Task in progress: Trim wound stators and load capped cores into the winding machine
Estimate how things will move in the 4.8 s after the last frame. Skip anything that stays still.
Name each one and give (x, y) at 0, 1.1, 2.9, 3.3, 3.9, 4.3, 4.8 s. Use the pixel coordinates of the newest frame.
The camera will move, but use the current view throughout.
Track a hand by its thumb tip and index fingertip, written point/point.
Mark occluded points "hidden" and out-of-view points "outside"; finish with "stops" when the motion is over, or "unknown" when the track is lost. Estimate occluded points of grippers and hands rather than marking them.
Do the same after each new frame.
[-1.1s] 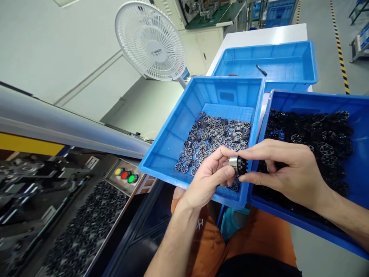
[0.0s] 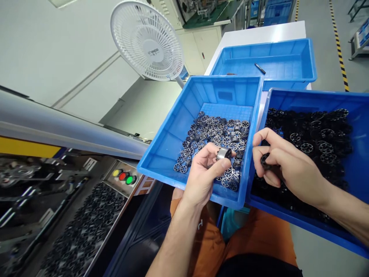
silver metal stator core: (223, 154) (234, 157) outside hidden hidden hidden hidden
black plastic end cap: (266, 161) (242, 160) hidden hidden hidden hidden hidden
silver metal stator core: hidden hidden hidden hidden (217, 153) (217, 160) (216, 161)
black plastic end cap: hidden hidden hidden hidden hidden (252, 156) (240, 168)
left hand: (233, 158)/(223, 160) (237, 159)/(231, 166) outside outside (220, 140)/(224, 143) (245, 165)/(226, 162) (215, 153)/(224, 157)
right hand: (260, 160)/(255, 149) (237, 167)/(240, 153) unknown

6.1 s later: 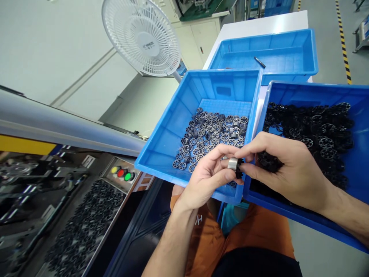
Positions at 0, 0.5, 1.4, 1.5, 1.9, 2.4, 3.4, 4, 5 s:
silver metal stator core: (232, 164) (221, 152) (233, 154) (233, 154) (235, 156) (233, 155) (234, 162) (231, 167) (228, 169)
black plastic end cap: (239, 168) (221, 156) hidden hidden hidden hidden hidden hidden hidden
black plastic end cap: hidden (255, 153) (240, 159) (240, 159) (242, 161) (240, 159) (234, 169) (234, 175) (229, 176)
black plastic end cap: hidden hidden (269, 153) (270, 153) (274, 153) (270, 151) (265, 163) hidden (269, 170)
left hand: (237, 172)/(240, 157) (219, 140)/(224, 152) (235, 157)/(236, 162) (233, 157)/(235, 162) (236, 161)/(231, 164) (238, 162)/(230, 166) (232, 172)/(233, 151) (239, 189)/(225, 164) (234, 191)/(228, 162)
right hand: (240, 162)/(240, 164) (249, 154)/(240, 156) (244, 154)/(242, 152) (243, 154)/(242, 153) (239, 160)/(244, 158) (238, 158)/(242, 157) (228, 181)/(231, 162) (237, 174)/(236, 176) (231, 175)/(232, 165)

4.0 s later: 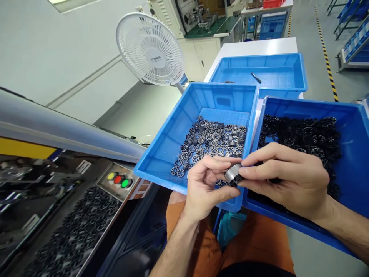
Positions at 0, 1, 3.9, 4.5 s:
black plastic end cap: hidden (267, 175) (255, 142) (258, 135)
right hand: (239, 179)/(239, 181) (233, 181)/(234, 171) (250, 133)/(253, 133) (256, 132)/(258, 128)

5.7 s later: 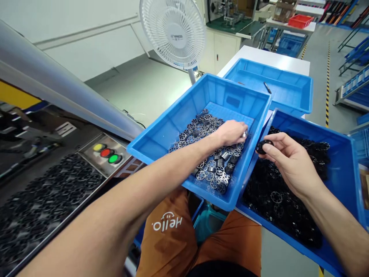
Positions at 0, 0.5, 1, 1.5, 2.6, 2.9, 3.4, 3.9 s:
silver metal stator core: hidden (229, 156) (239, 154) (237, 159) (238, 161) (235, 153) (241, 157) (241, 161)
black plastic end cap: (262, 147) (256, 162) (252, 161) (247, 162) (240, 163) hidden hidden hidden
black plastic end cap: hidden (264, 157) (260, 158) (257, 159) (257, 157) (253, 160) (249, 162) (247, 165)
silver metal stator core: hidden hidden (222, 162) hidden (224, 169) hidden hidden hidden
left hand: (245, 136)/(244, 134) (239, 149)/(238, 145) (246, 165)/(242, 145) (243, 154)/(242, 154) (239, 151)/(241, 153) (238, 147)/(230, 157) (245, 157)/(233, 165) (243, 158)/(231, 166)
right hand: (261, 143)/(262, 139) (258, 160)/(255, 154) (253, 161)/(249, 153) (249, 163)/(247, 157) (250, 159)/(255, 153) (247, 164)/(256, 156) (243, 171)/(252, 158) (241, 169)/(249, 161)

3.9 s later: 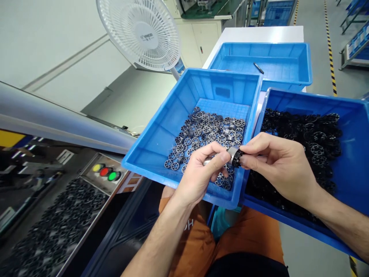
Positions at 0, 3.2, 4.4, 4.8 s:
silver metal stator core: hidden (207, 144) (230, 157) (229, 159)
black plastic end cap: hidden hidden (267, 152) (274, 157)
left hand: (231, 152)/(226, 162) (197, 123)/(222, 142) (235, 166)/(233, 148) (233, 164)/(234, 149)

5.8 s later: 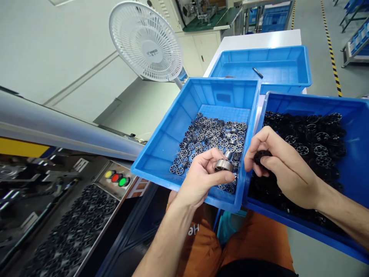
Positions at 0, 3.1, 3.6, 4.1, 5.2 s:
left hand: (242, 182)/(223, 168) outside (225, 141)/(224, 128) (246, 132)/(246, 126) (239, 150)/(235, 146)

